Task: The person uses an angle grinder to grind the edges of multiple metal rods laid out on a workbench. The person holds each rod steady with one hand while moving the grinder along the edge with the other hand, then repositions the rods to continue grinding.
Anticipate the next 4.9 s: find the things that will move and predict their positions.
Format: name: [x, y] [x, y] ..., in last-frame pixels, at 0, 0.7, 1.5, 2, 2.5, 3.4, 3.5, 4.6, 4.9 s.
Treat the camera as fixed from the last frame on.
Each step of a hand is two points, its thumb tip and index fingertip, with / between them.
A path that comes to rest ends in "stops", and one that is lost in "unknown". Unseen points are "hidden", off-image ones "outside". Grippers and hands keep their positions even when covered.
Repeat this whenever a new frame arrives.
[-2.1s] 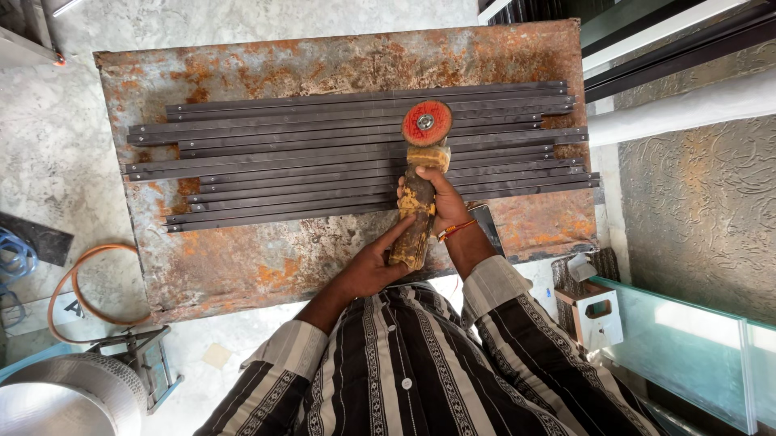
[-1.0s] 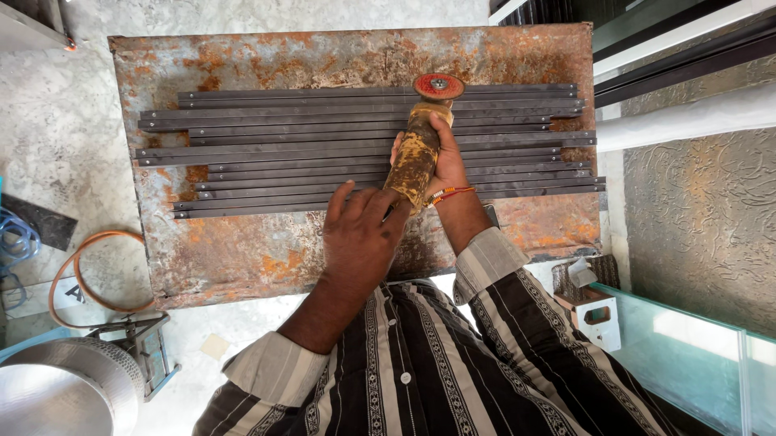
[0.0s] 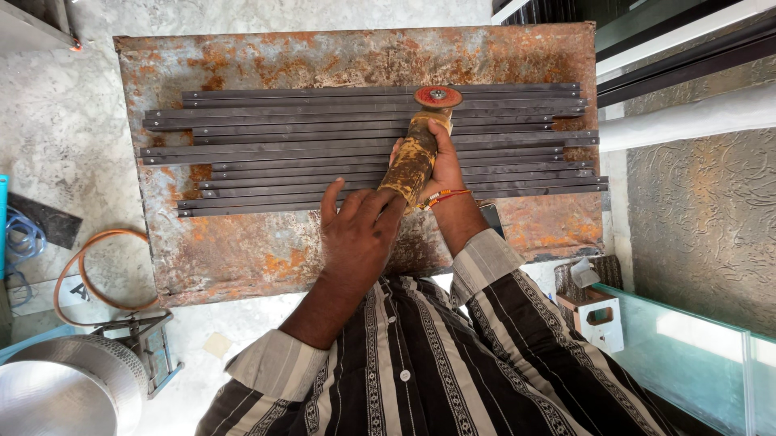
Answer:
yellow angle grinder with red disc: [417, 153] [420, 151] [470, 142] [466, 147] [447, 107] [449, 98] [449, 98] [454, 96] [455, 96]
long dark gray metal rod: [381, 90] [381, 90] [381, 90] [381, 90] [377, 78] [379, 68] stops
left hand: [399, 214]/[400, 198] [401, 221]/[402, 211] [422, 255]/[423, 248] [362, 129]/[352, 112] [366, 76]/[354, 75] [372, 74]/[361, 59] [372, 74]/[362, 59] [378, 74]/[369, 60] [378, 73]/[369, 58]
right hand: [434, 120]/[406, 134] [433, 122]/[408, 139] [485, 142]/[453, 114] [451, 145]/[453, 140] [432, 105]/[434, 99] [432, 95]/[433, 90] [432, 97]/[434, 93] stops

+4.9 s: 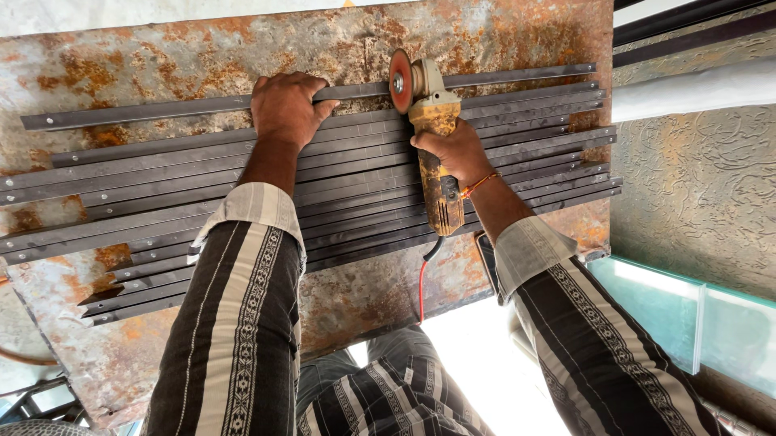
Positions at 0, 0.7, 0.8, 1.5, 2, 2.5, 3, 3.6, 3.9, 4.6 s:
yellow angle grinder with red disc: [436, 140] [436, 139] [436, 139] [437, 140] [419, 142] [414, 146] [414, 144] [413, 145] [426, 155] [436, 159]
long dark gray metal rod: [336, 93] [335, 93] [335, 92] [335, 94] [328, 95] [326, 98] [327, 98] [326, 99] [321, 100] [325, 94]
left hand: [336, 109]/[321, 88] [338, 109]/[322, 88] [338, 109]/[322, 88] [340, 108]/[324, 88] [342, 112]/[324, 91] [342, 112]/[325, 92] [342, 113]/[325, 93] [343, 113]/[325, 93] [342, 114]/[327, 91] [325, 124]/[299, 115]
right hand: [416, 142]/[417, 132] [415, 141]/[417, 133] [416, 140]/[417, 132] [418, 142]/[419, 133] [399, 144]/[400, 136] [394, 147]/[395, 139] [393, 146]/[394, 138] [392, 147]/[394, 140] [409, 159]/[407, 150] [419, 162]/[418, 152]

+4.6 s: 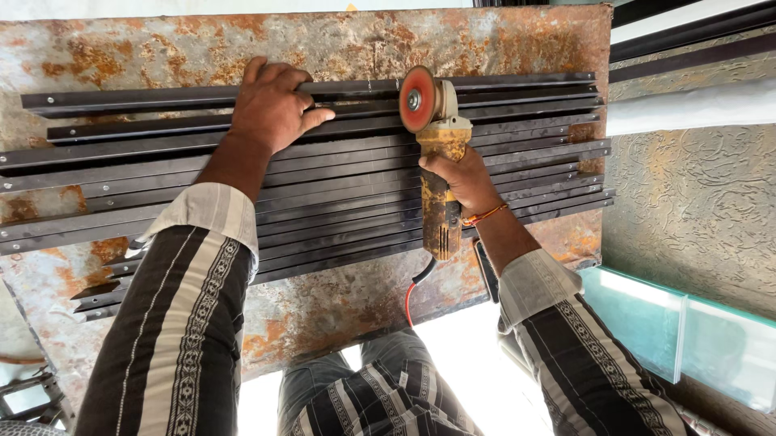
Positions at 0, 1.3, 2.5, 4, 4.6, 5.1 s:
yellow angle grinder with red disc: [443, 160] [424, 156] [422, 159] [448, 155] stops
left hand: [332, 120]/[305, 110] [326, 122]/[318, 96] stops
right hand: [425, 162]/[425, 152] [405, 157]/[406, 153] [403, 159]/[404, 153] [431, 156]/[431, 151] stops

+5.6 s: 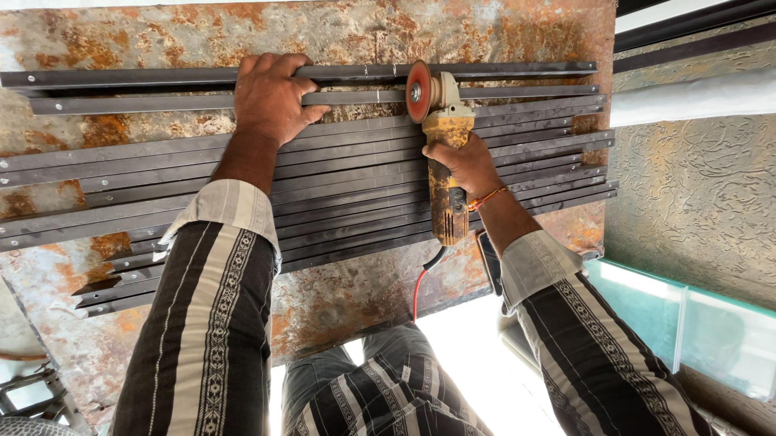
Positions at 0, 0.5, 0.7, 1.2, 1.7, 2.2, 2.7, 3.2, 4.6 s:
yellow angle grinder with red disc: [447, 149] [451, 161] [449, 159] [437, 163] [427, 165] [420, 163] [420, 163] [419, 161] [446, 163]
long dark gray metal rod: [323, 128] [323, 128] [323, 128] [318, 121] [315, 114] stops
left hand: [325, 115]/[313, 92] [316, 106]/[301, 81] [320, 101]/[306, 79] [332, 131]/[312, 116] [324, 131]/[313, 106] stops
right hand: [427, 151]/[429, 146] [436, 162]/[436, 151] [432, 159]/[433, 151] [421, 166]/[421, 159] [408, 171]/[409, 163] [401, 166]/[403, 158] [400, 165]/[401, 158] [399, 164]/[400, 155] [429, 165]/[428, 159]

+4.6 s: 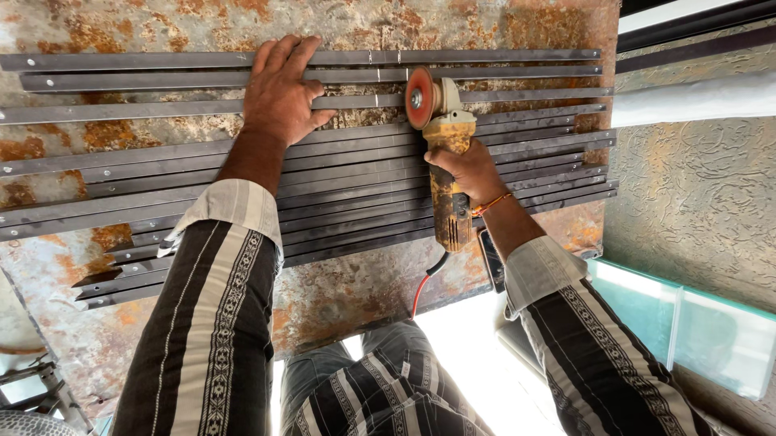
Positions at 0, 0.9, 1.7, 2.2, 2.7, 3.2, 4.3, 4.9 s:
long dark gray metal rod: [323, 136] [323, 136] [323, 136] [323, 136] [323, 136] [317, 114] stops
left hand: [332, 120]/[319, 97] [331, 119]/[319, 96] [331, 117]/[317, 94] [329, 109]/[310, 73] [346, 136]/[331, 103] [343, 127]/[324, 105] stops
right hand: [431, 157]/[431, 150] [427, 157]/[426, 151] [426, 155]/[426, 148] [432, 155]/[431, 147] [437, 172]/[439, 165] [430, 172]/[431, 164] [423, 166]/[424, 160] [422, 165]/[425, 159]

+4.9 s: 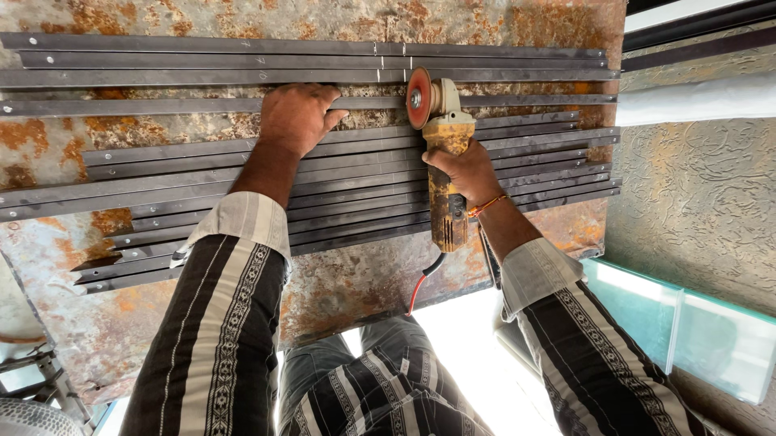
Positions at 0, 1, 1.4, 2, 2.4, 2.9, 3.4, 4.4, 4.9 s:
yellow angle grinder with red disc: [449, 155] [429, 158] [428, 158] [428, 158] [450, 169] [455, 178] [448, 173] [443, 169] [443, 169]
shorter dark gray metal rod: [347, 134] [347, 134] [347, 134] [347, 134] [347, 134] [346, 135] [339, 119] stops
left hand: [347, 116]/[332, 94] [350, 115]/[337, 92] [349, 117]/[336, 94] [349, 116]/[336, 95] [336, 93]/[325, 99] [353, 148]/[332, 125] [346, 130]/[331, 104] [342, 132]/[324, 112] [343, 132]/[327, 112]
right hand: [427, 157]/[429, 151] [409, 160]/[410, 152] [409, 159]/[409, 152] [407, 158]/[409, 152] [435, 169]/[437, 160] [440, 180]/[441, 170] [431, 174]/[433, 170] [425, 170]/[426, 164] [424, 171]/[425, 165]

